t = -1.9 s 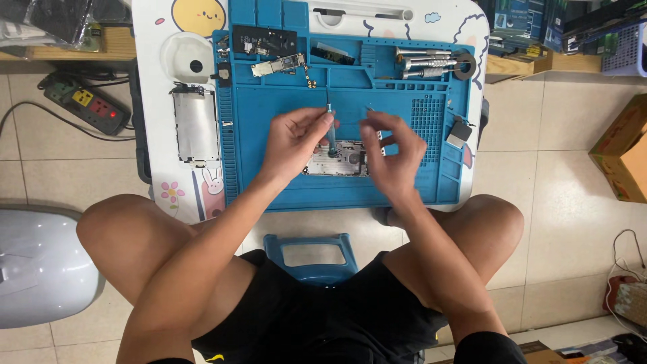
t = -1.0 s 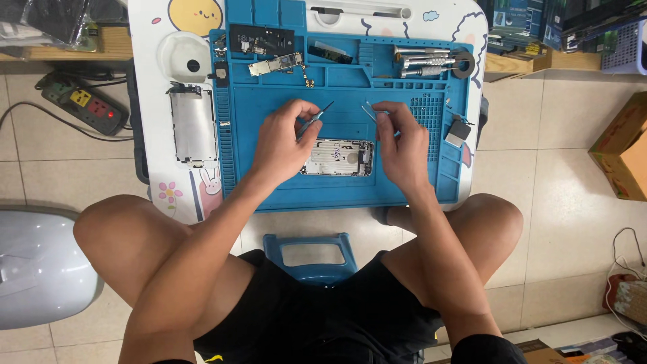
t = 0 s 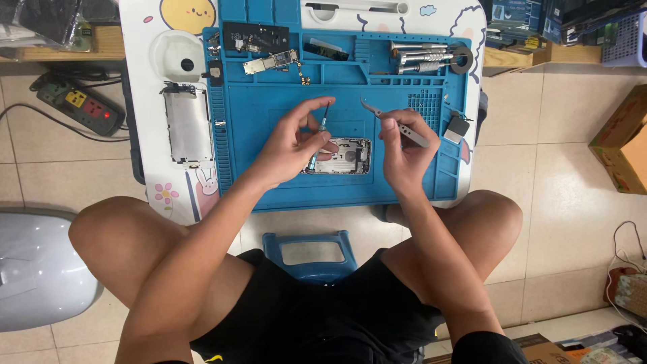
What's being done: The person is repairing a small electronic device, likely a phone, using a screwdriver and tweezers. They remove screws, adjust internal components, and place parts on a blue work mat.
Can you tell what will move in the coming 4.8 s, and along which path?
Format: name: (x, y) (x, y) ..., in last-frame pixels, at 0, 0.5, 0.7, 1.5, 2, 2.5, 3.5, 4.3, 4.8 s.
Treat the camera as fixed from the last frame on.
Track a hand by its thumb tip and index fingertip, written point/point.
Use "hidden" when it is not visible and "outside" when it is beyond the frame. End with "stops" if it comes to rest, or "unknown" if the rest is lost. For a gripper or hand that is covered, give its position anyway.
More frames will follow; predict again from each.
light blue precision screwdriver: (319, 138) (328, 146) (327, 147) (327, 149) (317, 138) (304, 124) (309, 129) (319, 137) (341, 146)
curved metal tweezers: (395, 124) (388, 130) (385, 130) (384, 130) (396, 107) (364, 87) (372, 88) (395, 137) (388, 138)
left hand: (325, 136)/(332, 100) (337, 140)/(344, 105) (338, 141)/(345, 107) (338, 143)/(346, 110) (325, 131)/(327, 100) (309, 118)/(309, 88) (316, 122)/(319, 99) (330, 131)/(331, 116) (340, 138)/(343, 128)
right hand: (389, 116)/(381, 118) (375, 125)/(376, 117) (369, 124)/(367, 116) (370, 123)/(366, 119) (384, 100)/(378, 96) (352, 80)/(349, 74) (361, 80)/(358, 75) (393, 136)/(396, 135) (362, 173)/(365, 151)

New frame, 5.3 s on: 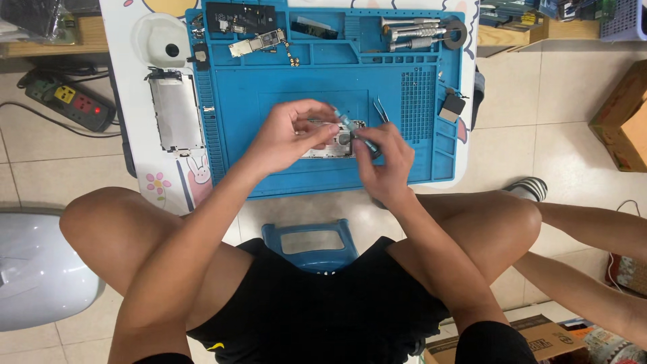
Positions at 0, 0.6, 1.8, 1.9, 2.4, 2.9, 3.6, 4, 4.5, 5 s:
light blue precision screwdriver: (353, 130) (389, 103) (312, 129) (312, 130) (308, 130) (304, 132) (298, 132) (298, 129) (288, 131) (286, 129)
silver phone rear housing: (329, 142) (327, 139) (314, 132) (314, 132) (312, 132) stops
left hand: (338, 131)/(338, 115) (294, 161)/(295, 127) (284, 128)/(284, 127) (276, 128)/(286, 127) (277, 126)/(287, 129) (281, 125)/(284, 131) (283, 122)/(288, 131) (283, 123)/(287, 133) (283, 121)/(283, 134) (288, 121)/(285, 133)
right hand: (358, 138)/(354, 130) (394, 111)/(389, 100) (314, 134)/(312, 125) (316, 131)/(316, 129) (313, 131)/(313, 129) (307, 130)/(305, 124) (308, 133)/(306, 135) (296, 131)/(304, 134) (296, 138)/(289, 143) (293, 130)/(287, 131)

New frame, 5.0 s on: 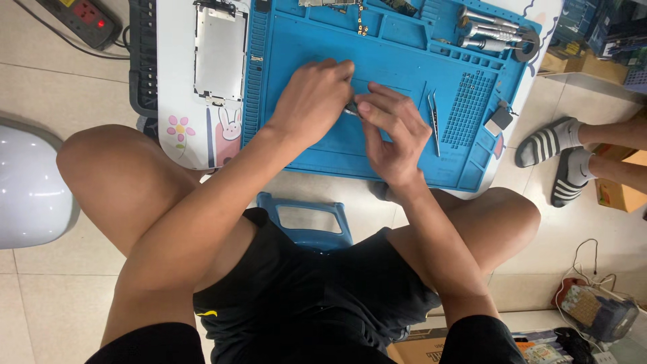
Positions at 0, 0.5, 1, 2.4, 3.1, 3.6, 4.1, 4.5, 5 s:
light blue precision screwdriver: (358, 105) (358, 104) (355, 107) (369, 98) (364, 102) (360, 107) (390, 101) (439, 88) (443, 73)
silver phone rear housing: (352, 109) (353, 109) (352, 110) (355, 107) (355, 108) (360, 115) (371, 115) (376, 123) (373, 126)
left hand: (338, 93)/(333, 105) (344, 89)/(335, 101) (333, 94)/(332, 105) (347, 101)/(339, 102) (339, 92)/(339, 100) (340, 94)/(338, 106) (341, 102)/(336, 105) (346, 142)/(346, 106) (332, 148)/(342, 108)
right hand: (363, 107)/(362, 108) (372, 104)/(365, 106) (369, 111)/(365, 115) (370, 101)/(369, 92) (374, 101)/(368, 97) (360, 110)/(365, 103) (391, 104)/(407, 96) (448, 92)/(481, 79) (454, 80)/(478, 85)

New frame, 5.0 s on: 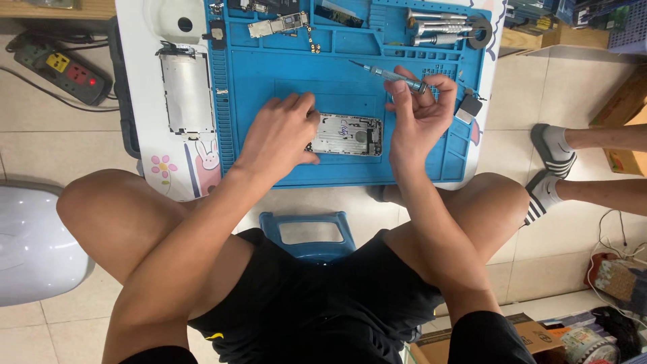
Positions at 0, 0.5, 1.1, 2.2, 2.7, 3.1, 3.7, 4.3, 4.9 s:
light blue precision screwdriver: (389, 76) (386, 81) (333, 90) (319, 74) (318, 80) stops
curved metal tweezers: hidden hidden hidden (394, 90) (389, 71) (400, 77) (395, 79) (392, 80) (397, 74)
left hand: (308, 161)/(308, 123) (329, 156)/(321, 120) (341, 78)/(349, 77) (323, 75)/(328, 62) (328, 82)/(326, 71) (329, 88)/(327, 76) stops
right hand: (400, 81)/(424, 81) (399, 89)/(411, 103) (395, 94)/(393, 91) (386, 88)/(389, 79) (390, 70)/(383, 62) (403, 74)/(391, 71) (396, 77)/(387, 71) (393, 76)/(384, 71) (402, 71)/(391, 64)

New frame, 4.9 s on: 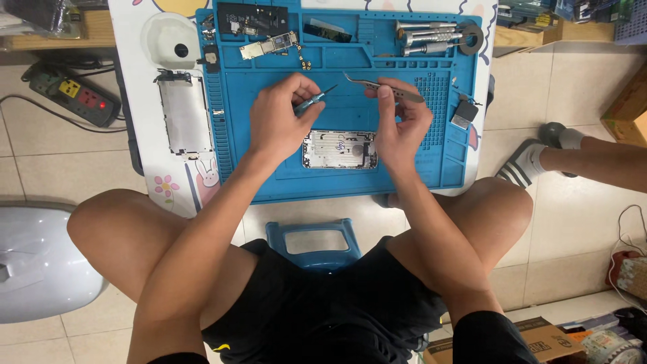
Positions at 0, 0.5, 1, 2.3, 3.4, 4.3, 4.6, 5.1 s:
light blue precision screwdriver: (310, 101) (309, 105) (311, 106) (332, 103) (336, 102) (331, 125) stops
curved metal tweezers: (384, 89) (366, 70) (365, 70) (374, 111) (368, 95) (364, 129) (356, 135) (351, 147)
left hand: (320, 105)/(318, 94) (323, 107)/(318, 99) (323, 109)/(318, 101) (328, 92)/(326, 89) (314, 140)/(309, 147) (314, 145)/(314, 143) (314, 141)/(313, 146) (313, 143)/(313, 139)
right hand: (389, 87)/(378, 80) (364, 68)/(356, 65) (363, 69)/(357, 64) (371, 124)/(370, 113) (352, 109)/(349, 104) (362, 129)/(366, 126) (356, 131)/(355, 130) (349, 145)/(348, 140)

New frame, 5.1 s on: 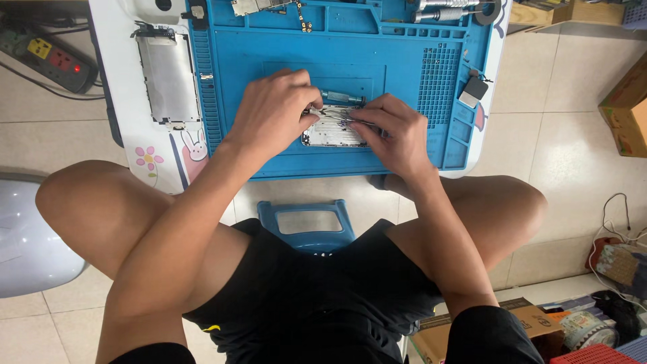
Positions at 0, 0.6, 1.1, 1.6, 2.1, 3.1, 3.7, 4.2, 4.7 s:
light blue precision screwdriver: (334, 96) (334, 96) (334, 96) (334, 96) (334, 96) (334, 96) (334, 96) (334, 96) (354, 63)
curved metal tweezers: (354, 121) (351, 118) (355, 116) (380, 80) (364, 30) (393, 64) (403, 108) (402, 103) (401, 99)
tiny metal bracket: hidden hidden hidden (350, 69) (336, 19) (332, 23) stops
left hand: (312, 116)/(312, 112) (312, 116)/(314, 113) (316, 106)/(315, 114) (321, 103)/(318, 85) (312, 86)/(305, 92) (313, 98)/(309, 87) (319, 113)/(309, 105) (311, 103)/(308, 107) (321, 156)/(325, 115)
right hand: (352, 119)/(351, 114) (353, 113)/(349, 114) (355, 112)/(351, 113) (379, 78)/(375, 77) (363, 26)/(362, 25) (388, 62)/(389, 54) (396, 102)/(396, 99) (365, 89)/(367, 84) (378, 75)/(384, 70)

